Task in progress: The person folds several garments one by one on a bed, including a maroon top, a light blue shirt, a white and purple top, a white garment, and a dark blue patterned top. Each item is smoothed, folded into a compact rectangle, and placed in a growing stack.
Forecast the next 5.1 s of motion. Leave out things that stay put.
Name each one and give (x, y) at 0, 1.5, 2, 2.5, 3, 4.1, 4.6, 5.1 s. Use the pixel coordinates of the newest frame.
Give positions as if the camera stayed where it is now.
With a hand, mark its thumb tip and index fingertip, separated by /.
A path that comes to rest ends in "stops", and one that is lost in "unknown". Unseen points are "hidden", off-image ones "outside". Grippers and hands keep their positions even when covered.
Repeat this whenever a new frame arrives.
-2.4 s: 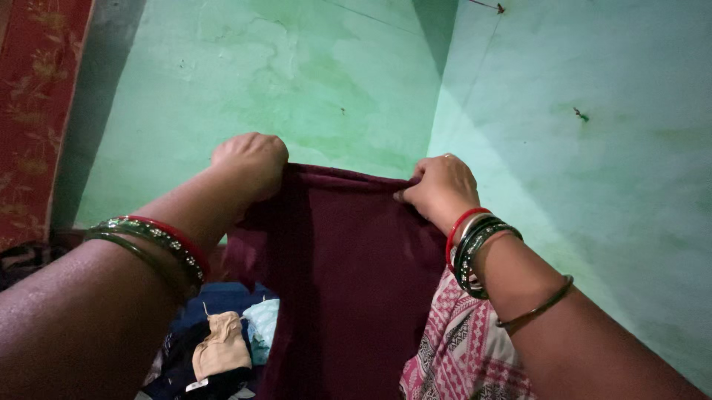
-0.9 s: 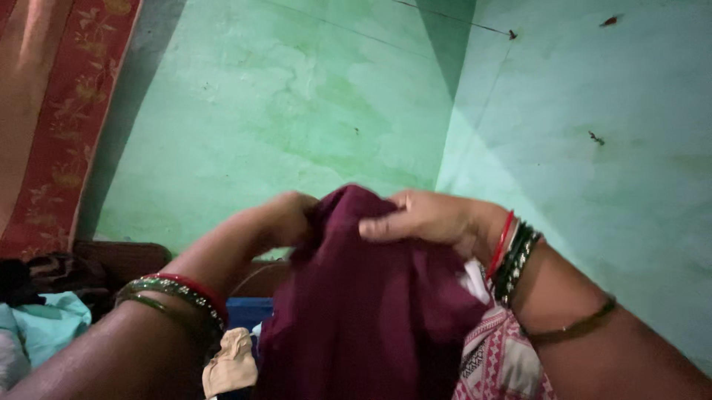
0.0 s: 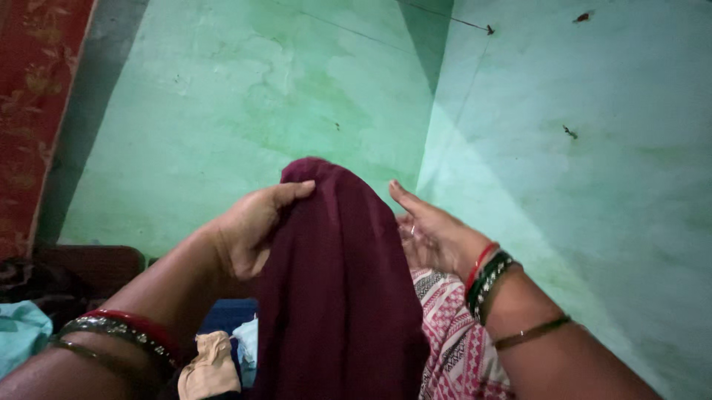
maroon top: (339, 283) (328, 318) (308, 351) (245, 362) outside outside outside outside
left hand: (310, 190)/(337, 213) (302, 263)/(302, 231) (264, 287)/(257, 283) (212, 293)/(227, 278) outside outside outside outside
right hand: (402, 192)/(394, 226) (363, 250)/(362, 218) (339, 318)/(348, 304) (290, 311)/(296, 299) outside outside outside outside

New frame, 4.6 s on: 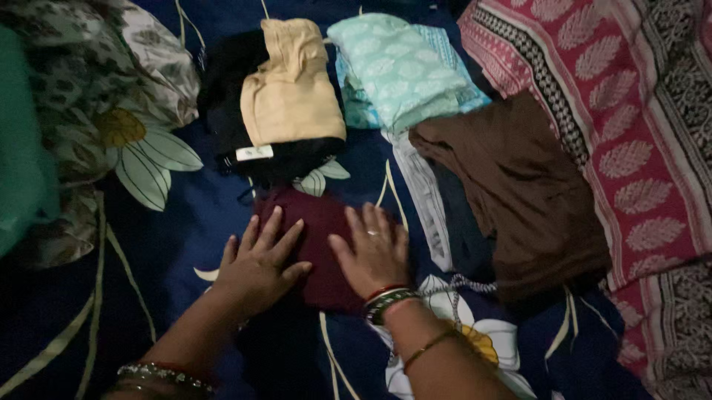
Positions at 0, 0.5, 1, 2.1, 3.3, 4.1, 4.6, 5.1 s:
maroon top: (323, 247) (315, 238) (349, 201) (253, 26) (267, 26) hidden hidden hidden
light turquoise buttoned shirt: (22, 144) (22, 144) (22, 144) (22, 144) (22, 144) (19, 47) outside hidden
left hand: (309, 267)/(301, 221) (304, 244)/(249, 225) (305, 173)/(302, 171) (260, 83)/(248, 77) (271, 110)/(271, 69) outside unknown
right hand: (334, 239)/(353, 207) (317, 290)/(344, 212) (365, 226)/(359, 205) (271, 96)/(281, 62) (312, 105)/(333, 78) (189, 104)/(225, 18) unknown

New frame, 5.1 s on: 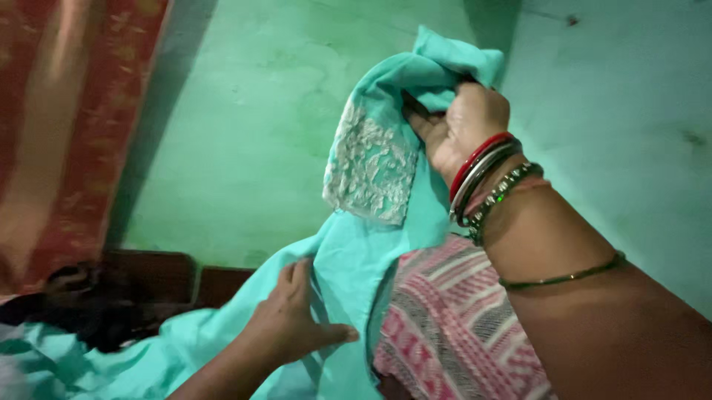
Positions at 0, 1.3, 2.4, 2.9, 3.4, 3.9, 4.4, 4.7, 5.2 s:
light turquoise buttoned shirt: (350, 256) (392, 245) (377, 292) (391, 303) (395, 290) (518, 195) (476, 254) (428, 252) (424, 308)
left hand: (350, 341)/(303, 262) (294, 177)/(294, 97) (430, 131)/(400, 126) (329, 144)/(317, 145) (282, 135)/(290, 159) (468, 99)/outside (377, 104)/(370, 106) (297, 113)/(283, 113) (274, 109)/(266, 124)
right hand: (453, 78)/(436, 60) (665, 22)/outside (451, 252)/(453, 244) (482, 282)/(487, 212) (534, 200)/(529, 200) outside (650, 100)/(632, 99) (622, 126)/(610, 135) (618, 106)/(599, 119)

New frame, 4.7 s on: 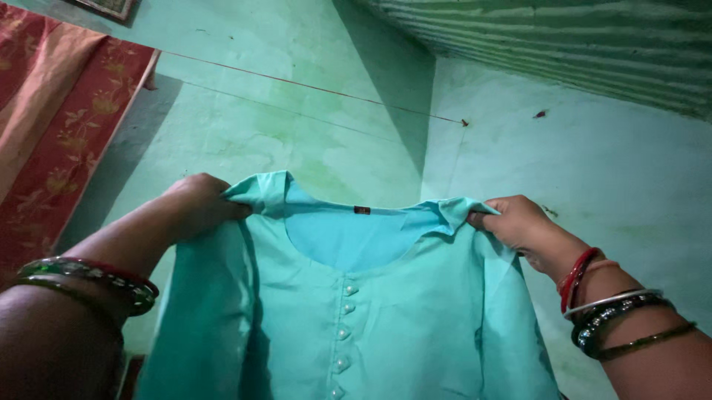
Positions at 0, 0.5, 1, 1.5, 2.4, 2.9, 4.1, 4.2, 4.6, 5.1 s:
light turquoise buttoned shirt: (350, 317) (349, 364) (317, 281) (306, 371) outside outside (322, 387) (329, 373) (322, 388) outside
left hand: (247, 213)/(235, 211) (229, 213)/(222, 223) (247, 166)/(260, 124) (225, 218)/(207, 214) (190, 239)/(174, 236) (177, 244)/(185, 248) (328, 218)/(311, 147) (336, 205)/(317, 147) (200, 200)/(201, 172) (208, 247)/(206, 245)
right hand: (468, 220)/(465, 224) (465, 207)/(457, 214) (485, 177)/(481, 161) (449, 224)/(451, 235) (411, 254)/(419, 265) (407, 258)/(416, 271) (362, 234)/(384, 200) (382, 209)/(402, 189) (433, 242)/(443, 241) (421, 271)/(421, 271)

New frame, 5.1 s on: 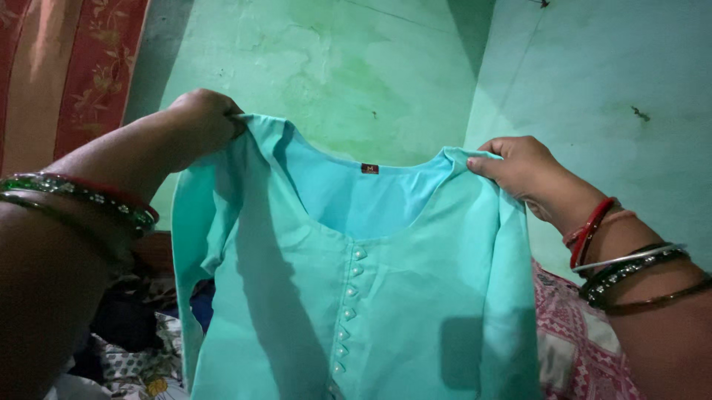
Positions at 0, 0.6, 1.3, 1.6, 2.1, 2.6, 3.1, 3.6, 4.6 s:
light turquoise buttoned shirt: (356, 294) (352, 292) (367, 259) (360, 239) (395, 163) (374, 207) (343, 268) (311, 300) (347, 261)
left hand: (244, 129)/(243, 130) (264, 129)/(254, 138) (277, 118)/(271, 81) (312, 104)/(288, 45) (322, 41)/(338, 7) (291, 123)/(281, 45) (261, 170)/(276, 175) (328, 216)/(341, 206) (343, 182)/(350, 180)
right hand: (470, 164)/(470, 166) (482, 163)/(481, 181) (551, 115)/(513, 116) (493, 128)/(504, 76) (514, 76)/outside (522, 91)/(508, 79) (433, 175)/(434, 180) (328, 222)/(318, 207) (373, 148)/(403, 120)

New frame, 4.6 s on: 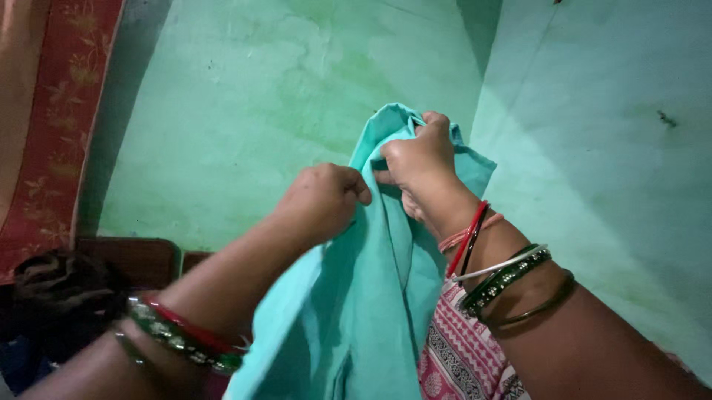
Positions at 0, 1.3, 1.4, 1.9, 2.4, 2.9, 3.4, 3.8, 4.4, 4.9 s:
light turquoise buttoned shirt: (356, 283) (474, 151) (472, 156) (452, 180) (418, 217) (404, 241) (437, 240) (411, 299) (385, 241) (389, 273)
left hand: (353, 190)/(360, 186) (317, 22)/outside (335, 5)/outside (300, 70)/(303, 78) (326, 92)/(327, 97) (341, 167)/(377, 182) (390, 255)/(406, 263) (364, 163)/(399, 184) (331, 78)/(373, 99) (361, 113)/(379, 192)
right hand: (389, 148)/(425, 115) (521, 47)/outside (482, 64)/outside (422, 110)/outside (355, 145)/outside (357, 152)/outside (405, 117)/outside (450, 159)/(486, 171) (498, 198)/(435, 206) (461, 156)/(439, 161)

